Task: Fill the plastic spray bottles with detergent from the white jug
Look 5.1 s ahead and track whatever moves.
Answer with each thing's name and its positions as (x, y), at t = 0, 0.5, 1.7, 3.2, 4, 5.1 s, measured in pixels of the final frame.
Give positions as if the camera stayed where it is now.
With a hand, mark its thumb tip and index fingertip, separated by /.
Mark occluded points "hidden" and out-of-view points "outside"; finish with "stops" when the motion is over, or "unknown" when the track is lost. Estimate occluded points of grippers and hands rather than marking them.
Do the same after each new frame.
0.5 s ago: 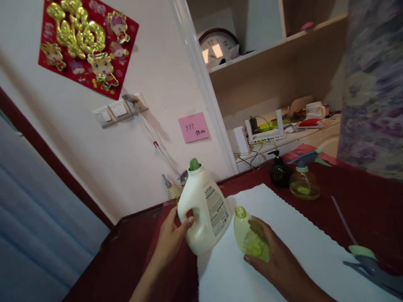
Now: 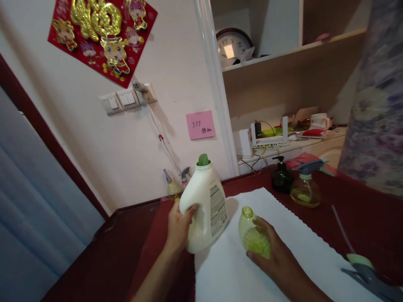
ribbed translucent green bottle: (254, 235) (253, 229) (242, 226) stops
white detergent jug with green spout: (205, 207) (172, 208) (193, 218) (189, 207) stops
left hand: (196, 203)/(191, 205) (161, 198)/(148, 192) (184, 221)/(189, 197) (173, 211)/(193, 194) (175, 214)/(192, 194) (175, 214)/(193, 195)
right hand: (251, 248)/(256, 218) (251, 245)/(254, 214) (243, 241)/(242, 209) stops

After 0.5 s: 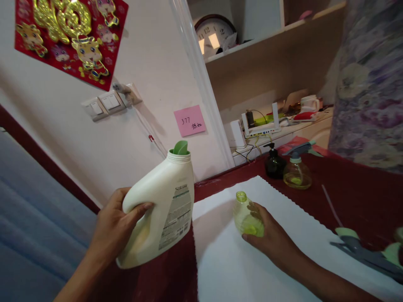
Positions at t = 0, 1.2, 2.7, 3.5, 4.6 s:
ribbed translucent green bottle: (248, 217) (238, 216) stops
white detergent jug with green spout: (162, 208) (180, 217) (175, 207) stops
left hand: (152, 199)/(140, 195) (177, 218)/(181, 195) (165, 211)/(184, 192) stops
right hand: (246, 233)/(249, 204) (239, 230)/(237, 200) stops

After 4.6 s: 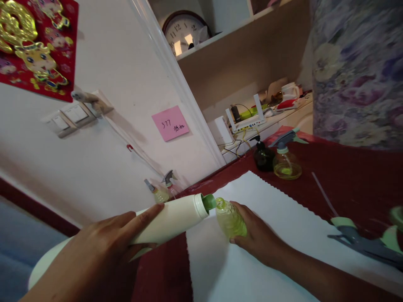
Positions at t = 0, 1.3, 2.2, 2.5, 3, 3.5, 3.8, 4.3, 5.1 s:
white detergent jug with green spout: (151, 230) (150, 229) (150, 228) (150, 227) (149, 228) (149, 229) (149, 229) (149, 228) (167, 243)
left hand: (143, 238)/(163, 208) (140, 234)/(165, 207) (141, 237)/(167, 206) (141, 238)/(166, 205) (143, 237)/(166, 207) (142, 238)/(165, 207) (142, 237)/(165, 205) (144, 237)/(165, 206) (165, 238)/(165, 210)

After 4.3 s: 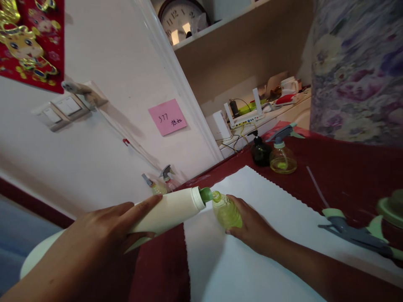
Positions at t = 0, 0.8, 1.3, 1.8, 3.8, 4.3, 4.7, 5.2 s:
grey and green trigger spray head with tube: (351, 232) (351, 232) (351, 232) (351, 232) hidden hidden (225, 189) (224, 192)
white detergent jug with green spout: (146, 221) (164, 234) (178, 212) (187, 198) (182, 203) stops
left hand: (141, 229)/(161, 199) (162, 229)/(162, 203) unknown

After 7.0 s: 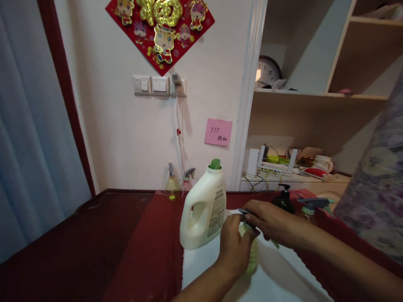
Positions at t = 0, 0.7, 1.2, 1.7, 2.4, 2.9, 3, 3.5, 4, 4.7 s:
right hand: (246, 215)/(248, 225) (246, 214)/(248, 224) (246, 214)/(247, 224) (246, 213)/(248, 223) (245, 215)/(247, 224) (244, 214)/(247, 224) (244, 215)/(246, 224) (245, 217)/(248, 226) (246, 217)/(248, 225) (245, 215)/(241, 212)

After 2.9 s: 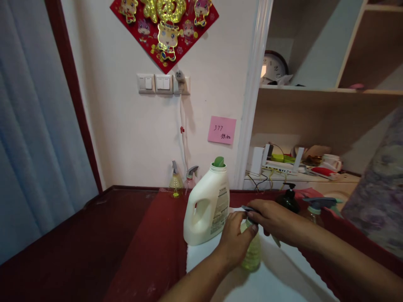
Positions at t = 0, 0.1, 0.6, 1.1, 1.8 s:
right hand: (248, 211)/(250, 222) (248, 212)/(250, 221) (249, 214)/(252, 224) (250, 214)/(252, 223) (249, 212)/(245, 210)

